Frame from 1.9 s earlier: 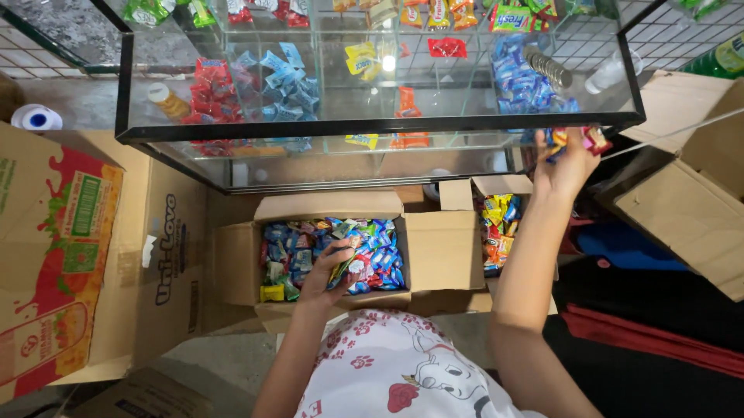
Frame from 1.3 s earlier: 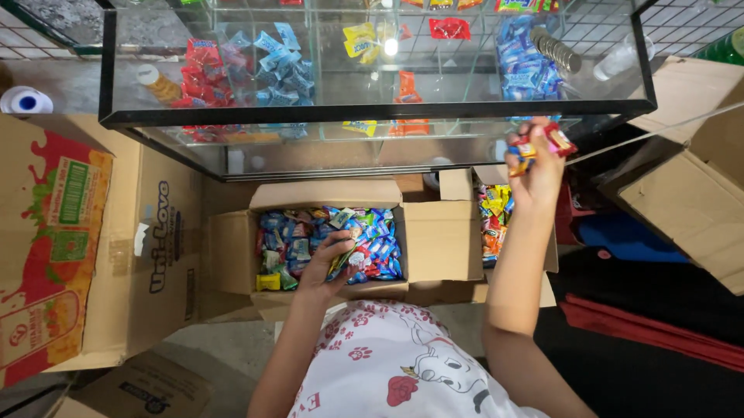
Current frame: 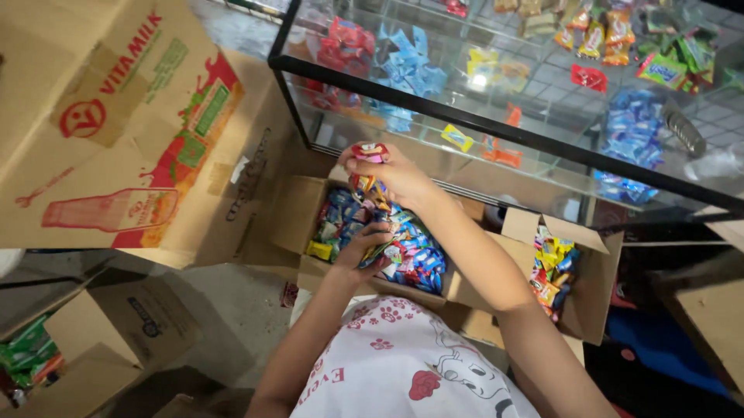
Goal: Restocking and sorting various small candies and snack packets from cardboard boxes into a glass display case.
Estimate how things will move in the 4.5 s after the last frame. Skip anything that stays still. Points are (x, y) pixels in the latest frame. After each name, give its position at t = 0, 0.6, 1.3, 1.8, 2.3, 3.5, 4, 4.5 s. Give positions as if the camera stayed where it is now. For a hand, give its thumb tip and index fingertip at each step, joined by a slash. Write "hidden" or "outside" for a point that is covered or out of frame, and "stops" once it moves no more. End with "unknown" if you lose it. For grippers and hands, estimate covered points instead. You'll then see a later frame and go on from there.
handful of mixed blue, yellow and green candies: (374, 252) (386, 246) (385, 223) (421, 222) (379, 228) (357, 241) (371, 235) (368, 235)
handful of red, pink and blue candies: (369, 168) (533, 110) outside (590, 95) (404, 177) (467, 157) (499, 184) outside
red candy packet: (588, 78) (588, 78) (588, 78) (574, 82) (378, 165) (448, 152) (480, 188) hidden
left hand: (387, 239)/(383, 229) (396, 230)/(397, 222) (397, 233)/(400, 205) (424, 239)/(430, 213) (392, 236)/(389, 212) (365, 224)/(362, 213) (377, 220)/(375, 210) (373, 218)/(372, 211)
right hand: (349, 166)/(345, 161) (516, 88)/(512, 82) outside (578, 94)/(583, 78) (395, 165)/(390, 160) (469, 151)/(466, 134) (498, 172)/(498, 156) outside

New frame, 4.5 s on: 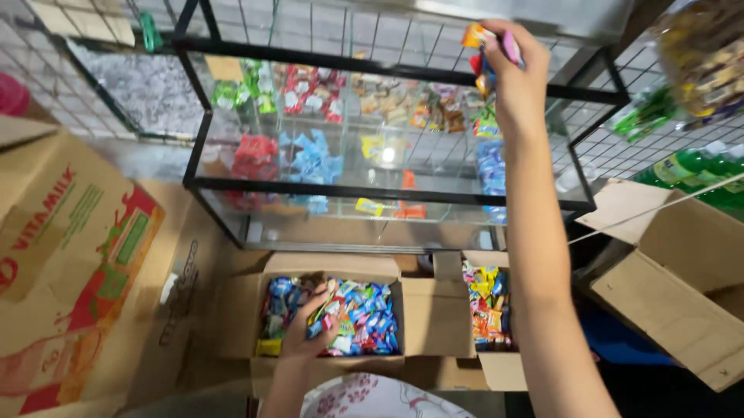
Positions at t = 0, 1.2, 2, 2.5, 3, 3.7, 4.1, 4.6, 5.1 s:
handful of mixed blue, yellow and green candies: (323, 313) (332, 321) (372, 315) (409, 275) (372, 259) (406, 235) (419, 67) (402, 66) (382, 104)
handful of red, pink and blue candies: (493, 56) (526, 140) (528, 207) (485, 243) (414, 253) (484, 191) (504, 37) hidden hidden
left hand: (324, 295)/(321, 289) (334, 303)/(334, 293) (373, 303)/(372, 293) (414, 260)/(416, 252) (374, 253)/(374, 238) (414, 215)/(416, 203) (438, 44)/(431, 27) (416, 36)/(415, 22) (394, 80)/(393, 67)
right hand: (490, 43)/(488, 25) (514, 125)/(505, 123) (527, 185)/(528, 180) (477, 239)/(476, 231) (411, 240)/(407, 250) (471, 184)/(472, 188) (477, 17)/(481, 21) (448, 68)/(431, 69) (415, 143)/(415, 129)

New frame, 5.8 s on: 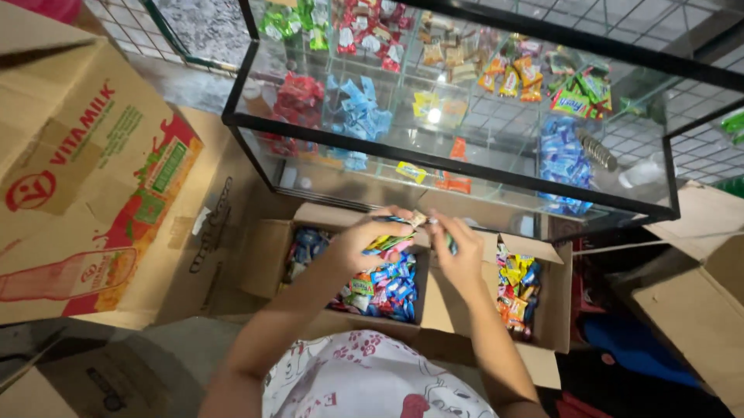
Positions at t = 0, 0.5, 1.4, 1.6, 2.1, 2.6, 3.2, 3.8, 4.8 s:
handful of mixed blue, yellow and green candies: (393, 240) (403, 249) (319, 48) (358, 51) (392, 224) (438, 95) (467, 0) (591, 20) (708, 30)
handful of red, pink and blue candies: (446, 238) (463, 225) (405, 23) (439, 27) (528, 211) (589, 5) (536, 16) (706, 53) outside
green Fresh candy packet: hidden hidden hidden hidden hidden hidden (480, 11) (662, 5) hidden
left hand: (402, 238)/(409, 222) (409, 264)/(418, 238) (351, 45)/outside (387, 48)/outside (411, 220)/(432, 186) (464, 89)/(484, 55) outside outside outside
right hand: (438, 226)/(438, 213) (454, 214)/(450, 202) (347, 6)/(350, 0) (391, 2)/outside (501, 196)/(503, 193) outside outside outside outside

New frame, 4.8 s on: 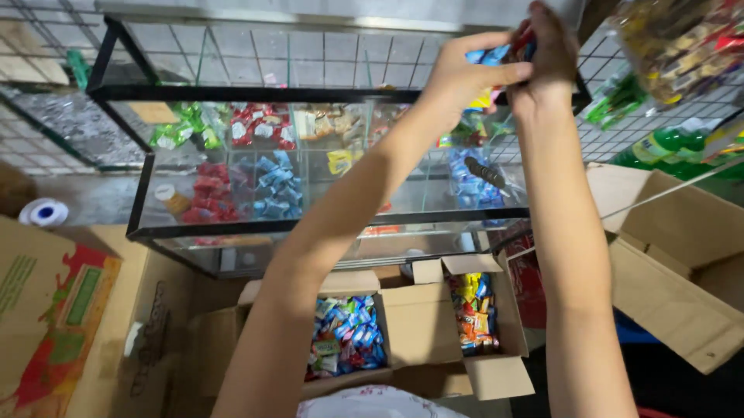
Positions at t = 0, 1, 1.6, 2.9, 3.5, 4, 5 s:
handful of mixed blue, yellow and green candies: (488, 72) (319, 168) (234, 233) (216, 288) (251, 281) (341, 290) (384, 304)
handful of red, pink and blue candies: (523, 44) (336, 149) hidden (328, 270) (397, 136) (372, 275) (481, 240)
left hand: (526, 70)/(521, 40) (340, 164)/(329, 149) (229, 224)/(223, 204) (211, 287)/(204, 270) (250, 281)/(241, 257) (355, 279)/(353, 268) (392, 293)/(392, 286)
right hand: (531, 8)/(529, 14) (342, 117)/(312, 103) (253, 183)/(237, 170) (308, 265)/(314, 270) (375, 131)/(375, 129) (364, 279)/(363, 266) (492, 219)/(496, 234)

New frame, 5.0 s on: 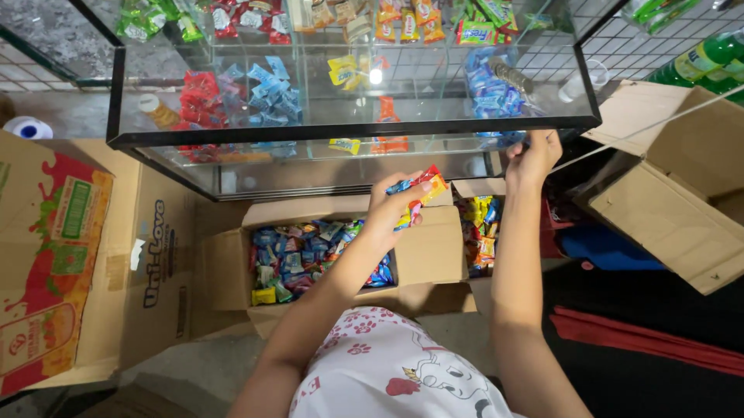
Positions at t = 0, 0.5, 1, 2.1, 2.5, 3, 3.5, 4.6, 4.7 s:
handful of mixed blue, yellow and green candies: (416, 197) (403, 195) (407, 197) (356, 203) (371, 191) (371, 180) (355, 190) (368, 199) (368, 198)
bunch of orange candies: (387, 111) (387, 111) (387, 111) (387, 111) (387, 111) (387, 111) (387, 111) (387, 127) (388, 124)
small pale green candy: hidden hidden hidden (443, 79) (441, 84) hidden hidden (402, 65) (402, 65)
light blue candy packet: hidden hidden hidden (370, 190) (391, 178) (388, 164) (371, 174) (385, 182) (385, 180)
left hand: (427, 185)/(425, 180) (415, 184)/(413, 178) (419, 184)/(417, 176) (366, 197)/(355, 193) (378, 189)/(368, 179) (378, 175)/(366, 172) (364, 186)/(351, 179) (377, 192)/(375, 186) (377, 191)/(375, 185)
right hand: (535, 117)/(537, 134) (520, 109)/(526, 118) (479, 142)/(481, 127) (393, 176)/(387, 176) (441, 97)/(442, 67) (413, 131)/(417, 116) (374, 70)/(371, 58) (384, 134)/(386, 127) (386, 128)/(386, 123)

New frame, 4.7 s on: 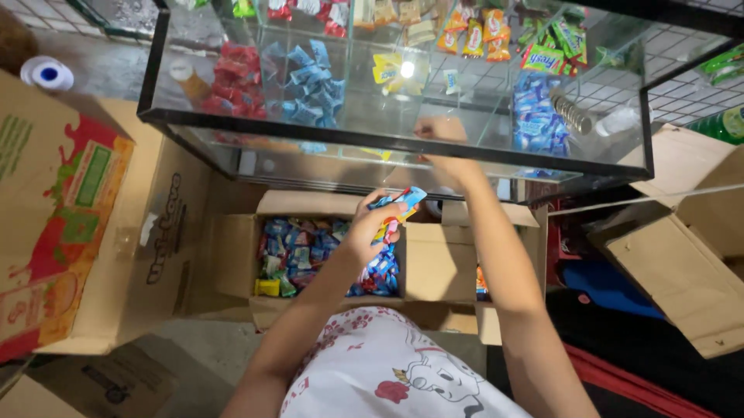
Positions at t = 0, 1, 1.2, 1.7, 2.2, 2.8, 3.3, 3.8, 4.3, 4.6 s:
handful of mixed blue, yellow and green candies: (392, 211) (397, 205) (393, 209) (358, 210) (297, 197) (289, 197) (327, 177) outside outside outside
bunch of orange candies: (421, 137) (493, 82) stops
light blue candy packet: (413, 196) (421, 189) (423, 190) (395, 172) hidden hidden hidden hidden hidden hidden
yellow-orange candy packet: hidden hidden hidden (374, 197) (312, 174) (326, 178) (333, 191) outside outside outside
left hand: (403, 206)/(401, 199) (413, 201)/(403, 198) (409, 202)/(403, 199) (361, 198)/(365, 187) (296, 182)/(299, 171) (282, 167)/(305, 167) (335, 155)/(352, 143) outside outside outside
right hand: (419, 141)/(420, 135) (443, 187)/(431, 168) (425, 196)/(405, 191) (398, 176)/(385, 172) (336, 124)/(338, 132) (323, 182)/(322, 185) (336, 195)/(329, 176) outside outside outside

